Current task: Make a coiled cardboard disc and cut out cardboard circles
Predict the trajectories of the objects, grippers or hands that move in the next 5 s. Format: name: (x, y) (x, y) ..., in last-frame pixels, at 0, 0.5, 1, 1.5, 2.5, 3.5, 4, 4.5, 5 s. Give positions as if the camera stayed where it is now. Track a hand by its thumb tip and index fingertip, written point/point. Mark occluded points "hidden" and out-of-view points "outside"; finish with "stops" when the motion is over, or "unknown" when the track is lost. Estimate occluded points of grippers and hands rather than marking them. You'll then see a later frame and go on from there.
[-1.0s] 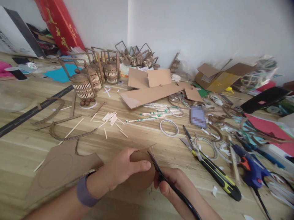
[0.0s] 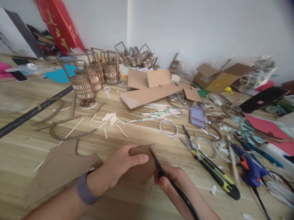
left hand: (152, 158)/(151, 151) (151, 155)/(151, 150) (151, 154)/(150, 149) (151, 156)/(150, 153) (151, 157)/(150, 151) (151, 158)/(150, 151) (151, 155)/(149, 148) (151, 158)/(151, 161) (152, 159)/(153, 153)
right hand: (160, 179)/(161, 188) (158, 179)/(160, 188) (157, 178)/(159, 187) (159, 180)/(154, 185) (159, 180)/(158, 188) (158, 179)/(161, 188) (158, 180)/(159, 188) (162, 182)/(155, 186) (161, 181)/(158, 190)

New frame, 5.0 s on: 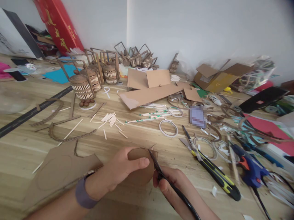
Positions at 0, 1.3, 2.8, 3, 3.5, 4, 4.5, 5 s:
left hand: (152, 160)/(152, 154) (151, 161)/(150, 155) (153, 166)/(151, 161) (153, 167)/(151, 161) (152, 167)/(151, 162) (154, 169)/(153, 164) (153, 171)/(153, 167) (151, 156)/(151, 154)
right hand: (161, 183)/(158, 191) (162, 186)/(155, 191) (158, 187)/(162, 194) (158, 187)/(164, 195) (159, 188)/(159, 194) (160, 188)/(161, 194) (158, 188)/(162, 194) (157, 180)/(157, 185)

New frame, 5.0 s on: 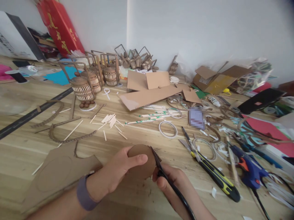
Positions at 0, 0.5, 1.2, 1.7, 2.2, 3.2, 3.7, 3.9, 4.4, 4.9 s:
black scissors: (164, 175) (162, 178) (163, 178) (163, 179) (162, 178) (162, 179) (162, 180) (162, 180) (163, 183) (162, 183)
round cardboard disc: (141, 163) (139, 165) (139, 165) (139, 165) (138, 166) (137, 167) (138, 169) (138, 169) stops
left hand: (150, 157)/(151, 155) (149, 157)/(148, 155) (149, 158)/(147, 154) (150, 158)/(148, 152) (150, 161)/(149, 157) (149, 163)/(146, 154) (149, 165)/(146, 158) (149, 165)/(145, 157) (150, 169)/(149, 162) (151, 171)/(148, 165)
right hand: (156, 181)/(156, 186) (158, 187)/(151, 187) (157, 185)/(155, 192) (156, 184)/(157, 193) (157, 184)/(155, 191) (159, 189)/(157, 194) (157, 187)/(156, 194) (158, 189)/(158, 197) (155, 194)/(160, 199) (161, 192)/(149, 191)

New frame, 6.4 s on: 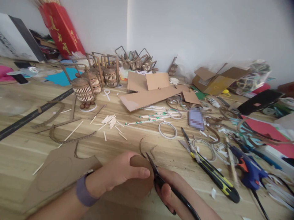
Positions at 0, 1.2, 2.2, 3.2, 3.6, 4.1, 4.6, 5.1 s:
black scissors: (163, 183) (161, 185) (168, 176) (164, 178) (164, 181) (164, 184) stops
round cardboard disc: (139, 175) (138, 177) (144, 173) (142, 168) (141, 169) stops
left hand: (155, 175)/(152, 168) (154, 177)/(151, 179) (150, 173)/(150, 161) (150, 163)/(152, 161) (151, 164)/(153, 160) (152, 165)/(155, 164) (149, 166)/(152, 162) (149, 167)/(152, 165)
right hand: (162, 187)/(146, 188) (158, 193)/(157, 197) (152, 170)/(154, 176) (151, 180)/(150, 185) (146, 190)/(154, 182) (145, 193)/(157, 184) (145, 198)/(162, 190) (144, 197)/(159, 187)

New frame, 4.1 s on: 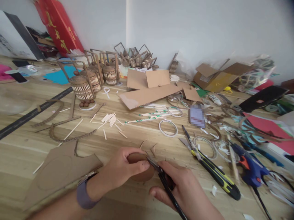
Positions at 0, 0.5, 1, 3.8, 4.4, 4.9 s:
black scissors: (165, 182) (164, 182) (164, 182) (176, 158) (174, 159) (173, 162)
round cardboard disc: (141, 167) (140, 168) (140, 168) (118, 142) stops
cardboard sheet with a drawn circle: (59, 170) (59, 170) (59, 170) (59, 170) (64, 173) (77, 169)
left hand: (153, 163)/(155, 162) (149, 165)/(152, 161) (150, 165)/(152, 163) (69, 167)/(65, 149) (72, 169)/(71, 148) (81, 142)/(81, 141)
right hand: (145, 191)/(158, 181) (145, 196)/(162, 188) (145, 195)/(159, 185) (164, 150)/(165, 156) (162, 152)/(163, 157) (161, 156)/(159, 158)

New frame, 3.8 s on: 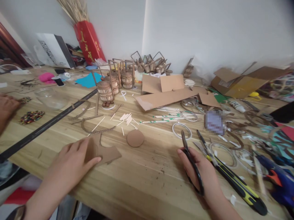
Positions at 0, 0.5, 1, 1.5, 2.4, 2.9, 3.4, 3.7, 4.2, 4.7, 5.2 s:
black scissors: (190, 159) (188, 160) (187, 162) (208, 164) (191, 163) (183, 168) (182, 168) stops
cardboard sheet with a drawn circle: (94, 155) (96, 156) (117, 146) (177, 153) (153, 133) (155, 141) (156, 144) stops
left hand: (96, 153)/(93, 139) (97, 156)/(96, 140) (111, 132)/(109, 132) (163, 140)/(162, 139) (153, 135)/(156, 135) (155, 141)/(157, 141) (156, 144)/(156, 140) (157, 144)/(158, 140) (158, 145)/(158, 140) (158, 144)/(160, 143) (156, 146)/(156, 142)
right hand: (178, 150)/(178, 156) (176, 151)/(176, 157) (175, 154)/(173, 157) (190, 149)/(196, 164) (187, 164)/(172, 159) (183, 176)/(165, 164) (181, 169)/(164, 166) (181, 169)/(168, 170) (179, 166)/(170, 172) (177, 164)/(171, 178) (178, 165)/(170, 180)

